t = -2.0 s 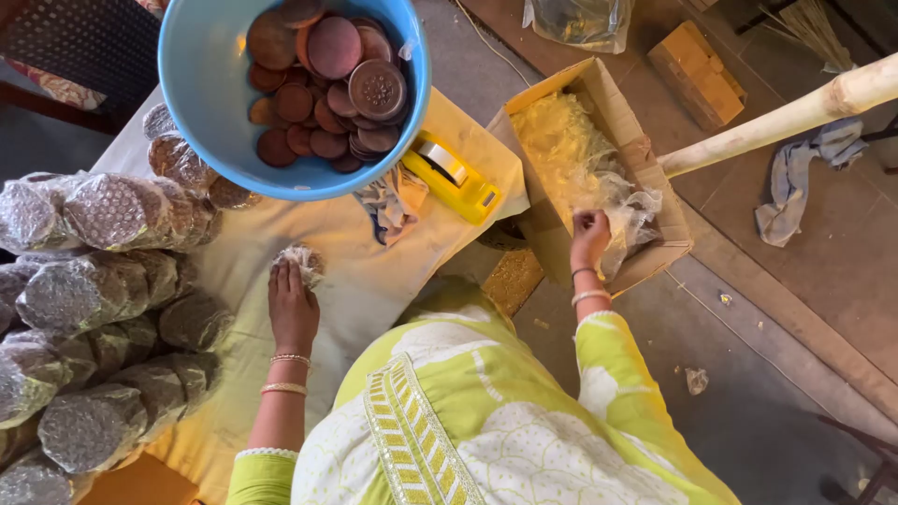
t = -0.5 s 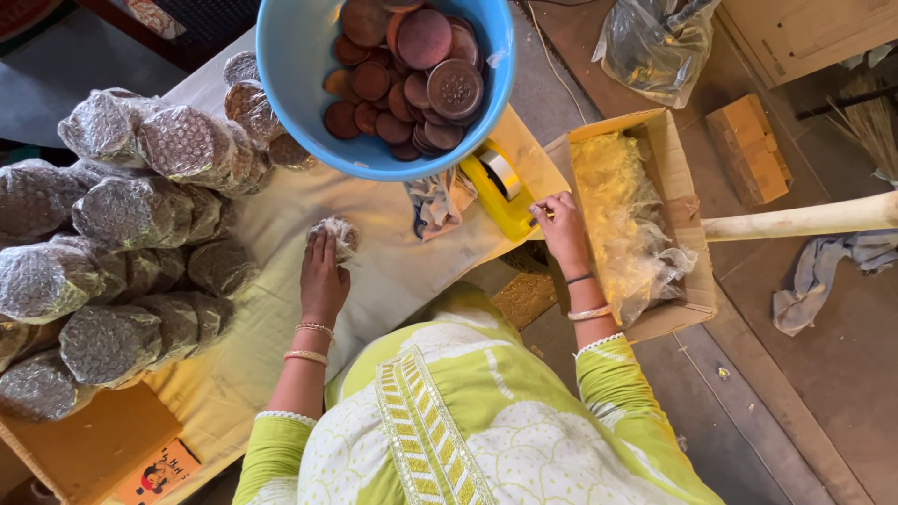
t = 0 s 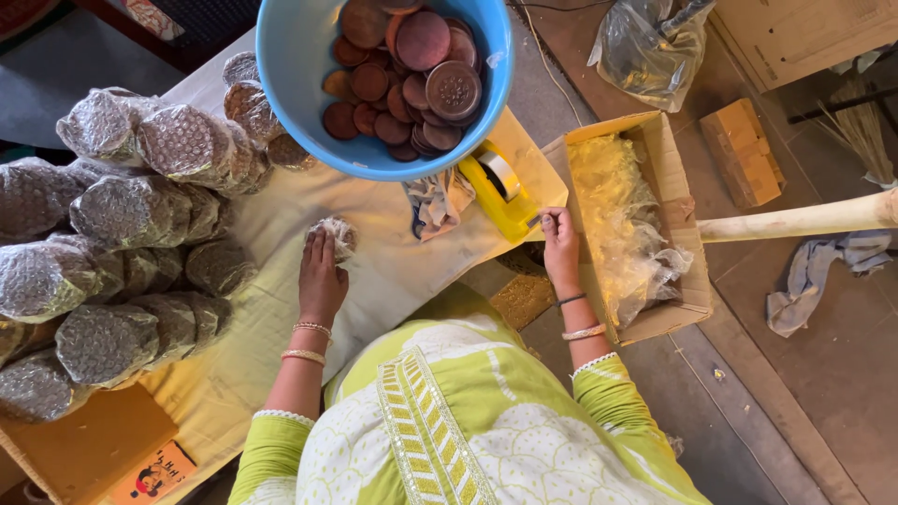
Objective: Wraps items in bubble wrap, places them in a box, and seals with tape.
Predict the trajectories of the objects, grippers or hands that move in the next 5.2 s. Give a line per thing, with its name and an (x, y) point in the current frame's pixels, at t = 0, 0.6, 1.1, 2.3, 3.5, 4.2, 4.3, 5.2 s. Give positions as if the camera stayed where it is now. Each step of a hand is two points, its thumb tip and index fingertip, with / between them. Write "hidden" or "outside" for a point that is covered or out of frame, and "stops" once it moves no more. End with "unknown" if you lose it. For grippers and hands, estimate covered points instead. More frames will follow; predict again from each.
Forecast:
small bubble-wrapped clay cup: (333, 238) (333, 238) (333, 238) (330, 250) (340, 247) (324, 276) (324, 279) (270, 280)
left hand: (335, 269)/(328, 233) (334, 271)/(326, 233) (337, 279)/(323, 241) (344, 282)/(323, 246) (344, 270)/(328, 240) (304, 263)/(306, 260) (305, 263)/(310, 267) (261, 295)/(253, 287)
right hand: (544, 216)/(542, 215) (536, 226)/(537, 225) (470, 286)/(473, 281) (335, 236)/(336, 223) (359, 252)/(338, 227) (315, 237)/(320, 253) (315, 242)/(322, 258) (283, 256)/(286, 251)

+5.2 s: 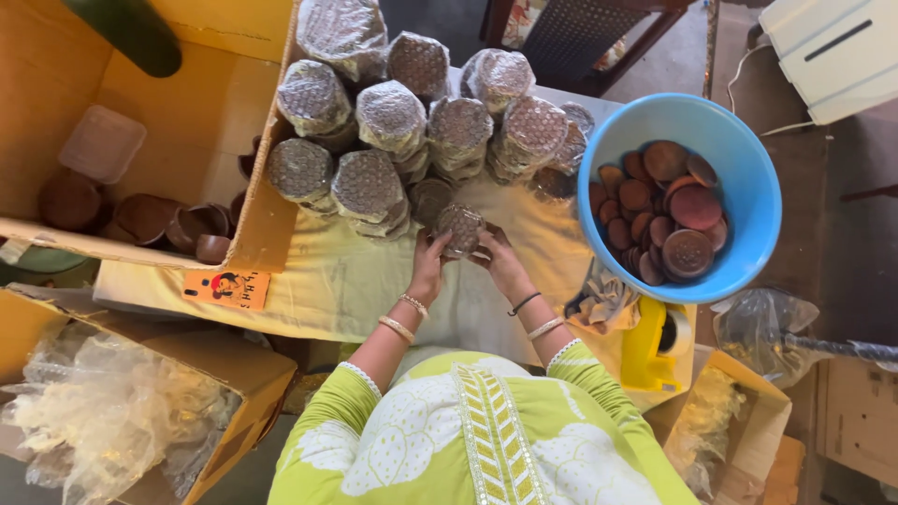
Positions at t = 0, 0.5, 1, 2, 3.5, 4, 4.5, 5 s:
small bubble-wrapped clay cup: (459, 230) (430, 200) stops
brown clay cup: hidden hidden hidden hidden (391, 265) (536, 272) (545, 260) (546, 267)
pale wiping cloth: (606, 299) (606, 299) (606, 299) (606, 299) (606, 299) (606, 306) (579, 250) (571, 268)
left hand: (448, 233)/(440, 222) (429, 241)/(416, 220) (440, 276)/(430, 248) (205, 304)/(216, 320) (368, 256)/(398, 242) (513, 241)/(542, 246) (549, 253)/(557, 230) (546, 270)/(555, 241)
right hand: (488, 226)/(480, 223) (446, 200)/(451, 186) (476, 227)/(479, 209) (523, 304)/(533, 278) (545, 305)/(552, 290) (605, 308)/(614, 291) (524, 283)/(557, 248) (517, 290)/(535, 290)

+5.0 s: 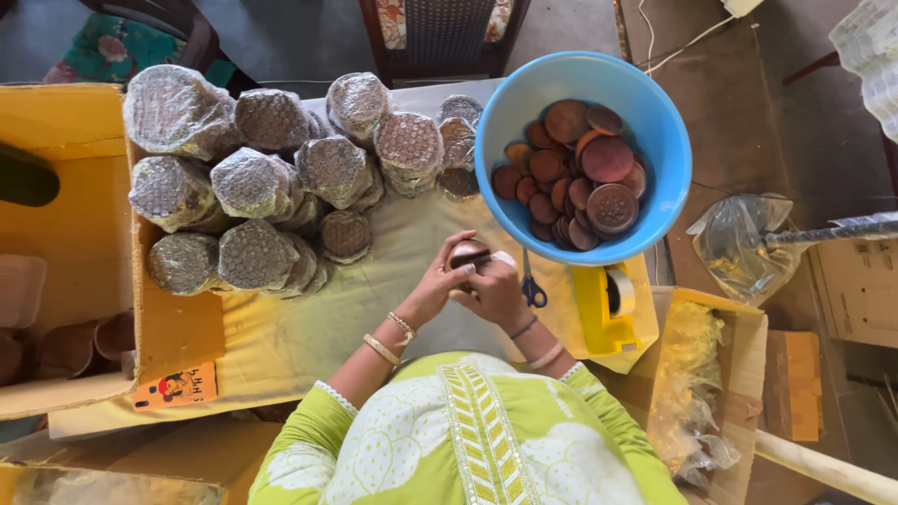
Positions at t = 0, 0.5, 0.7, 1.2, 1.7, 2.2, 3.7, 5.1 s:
brown clay cup: (467, 261) (454, 271) (460, 276) (451, 243) (468, 263) (450, 257) stops
pale wiping cloth: (484, 258) (458, 243) (454, 248) (480, 257) (488, 259) (461, 228) (465, 266) (532, 294)
left hand: (466, 266)/(469, 231) (471, 295)/(473, 278) (470, 292)/(475, 265) (460, 253)/(448, 210) (448, 230)/(462, 240) (423, 246)/(440, 240) (451, 249)/(457, 227) (440, 245)/(447, 233)
right hand: (450, 292)/(469, 285) (454, 261)/(443, 252) (478, 242)/(461, 245) (508, 252)/(492, 243) (499, 238)/(489, 253) (431, 255)/(434, 240) (453, 295)/(453, 263) (541, 269)/(543, 265)

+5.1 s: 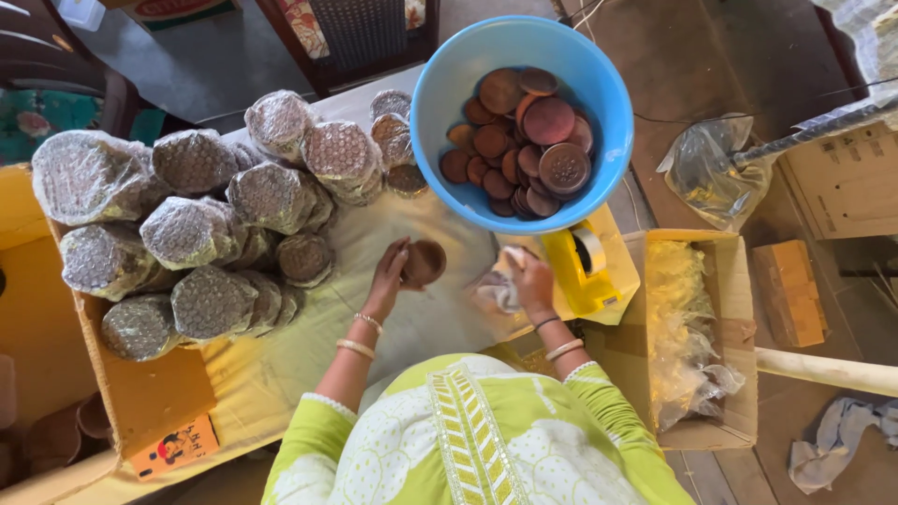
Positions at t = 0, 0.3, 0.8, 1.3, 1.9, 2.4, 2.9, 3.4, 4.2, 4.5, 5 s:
brown clay cup: (421, 262) (416, 251) (404, 252) stops
pale wiping cloth: (501, 282) (512, 289) (514, 296) (514, 296) (514, 296) (514, 296) (514, 296) (518, 295) (449, 250) (450, 262) (490, 282)
small round clay lid: hidden hidden hidden hidden hidden hidden hidden (474, 223) (435, 261) (433, 262) (422, 267)
left hand: (403, 253)/(408, 239) (402, 241)/(404, 226) (421, 218)/(421, 212) (504, 210)/(507, 197) (531, 207)/(532, 184) (476, 178)/(478, 166) (498, 197)/(504, 189) (474, 217)/(476, 208) (432, 247)/(429, 243) (437, 256)/(434, 244) (412, 258)/(411, 255)
right hand: (506, 253)/(510, 248) (521, 264)/(534, 257) (516, 272)/(530, 259) (513, 277)/(526, 261) (515, 278)/(528, 261) (515, 277)/(529, 260) (516, 280)/(528, 262) (533, 272)/(535, 264) (459, 241)/(439, 235) (441, 258)/(433, 264) (493, 254)/(493, 254)

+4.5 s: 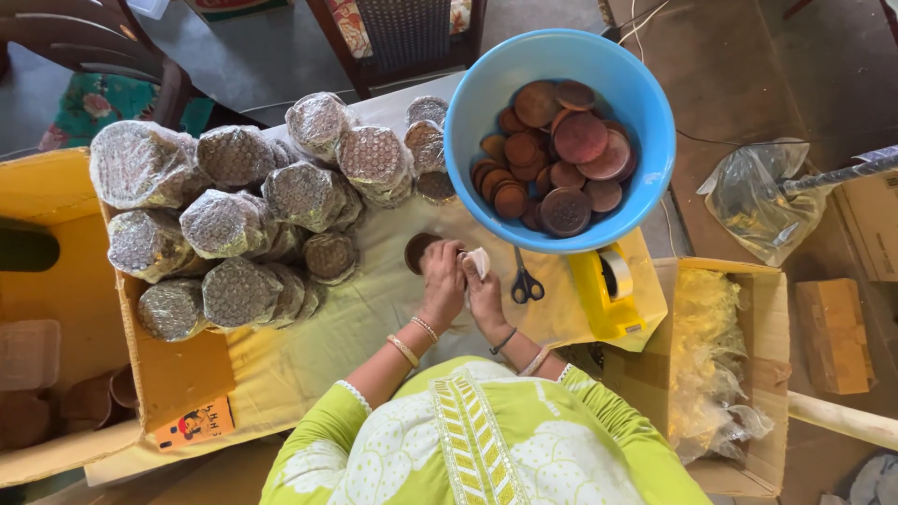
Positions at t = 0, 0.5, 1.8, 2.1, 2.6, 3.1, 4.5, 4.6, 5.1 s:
pale wiping cloth: (476, 265) (514, 289) (529, 291) (529, 291) (529, 291) (484, 264) (534, 296) stops
small round clay lid: (459, 264) (447, 267) hidden hidden (431, 251) (431, 251) hidden hidden hidden
small round clay lid: hidden hidden hidden hidden (501, 187) (484, 277) (428, 248) stops
left hand: (463, 258)/(462, 246) (438, 257)/(438, 254) (493, 184)/(502, 176) (504, 178)/(515, 167) (489, 187)/(495, 172) (491, 279)/(487, 269) (414, 246)/(424, 227) (416, 243)/(429, 228) (421, 244)/(427, 228)
right hand: (467, 260)/(458, 265) (520, 261)/(520, 261) (542, 278)/(558, 269) (541, 280)/(556, 269) (548, 279)/(562, 269) (481, 268)/(489, 256) (558, 280)/(565, 297) (551, 279)/(559, 281) (550, 279)/(559, 278)

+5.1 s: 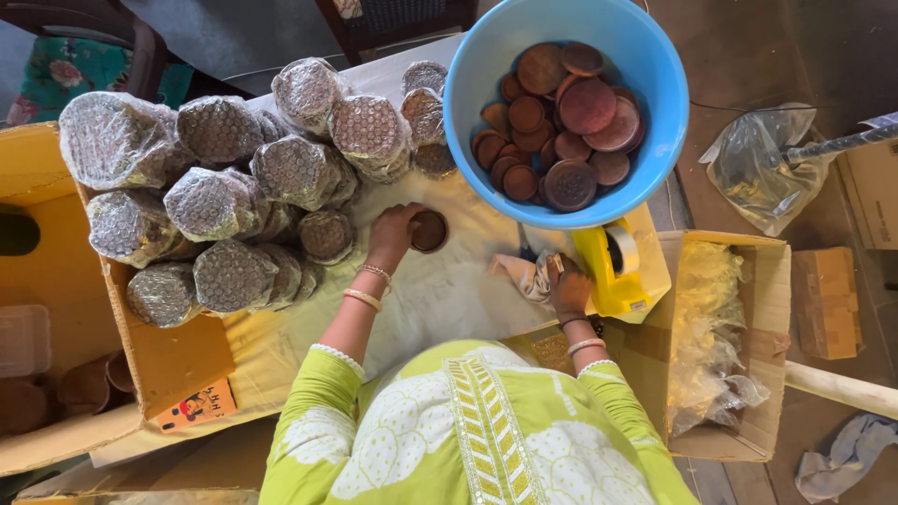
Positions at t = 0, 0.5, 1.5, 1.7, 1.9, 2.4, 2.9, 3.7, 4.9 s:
pale wiping cloth: (529, 275) (529, 275) (529, 275) (533, 279) (528, 248) (446, 238) (479, 293) (521, 292) (523, 298)
small round clay lid: hidden hidden (513, 160) (495, 192) (494, 263) (484, 227) (469, 269) (424, 232) hidden
left hand: (415, 227)/(421, 209) (445, 200)/(442, 194) (509, 157)/(502, 149) (484, 191)/(482, 185) (487, 262)/(487, 254) (469, 249)/(464, 242) (467, 282)/(467, 273) (417, 231)/(421, 213) (508, 161)/(514, 155)
right hand: (548, 257)/(557, 255) (550, 261)/(560, 254) (548, 265)/(555, 259) (579, 262)/(567, 277) (545, 259)/(529, 247) (487, 236)/(487, 222) (495, 259)/(493, 270) (546, 257)/(555, 252) (547, 262)/(557, 254)

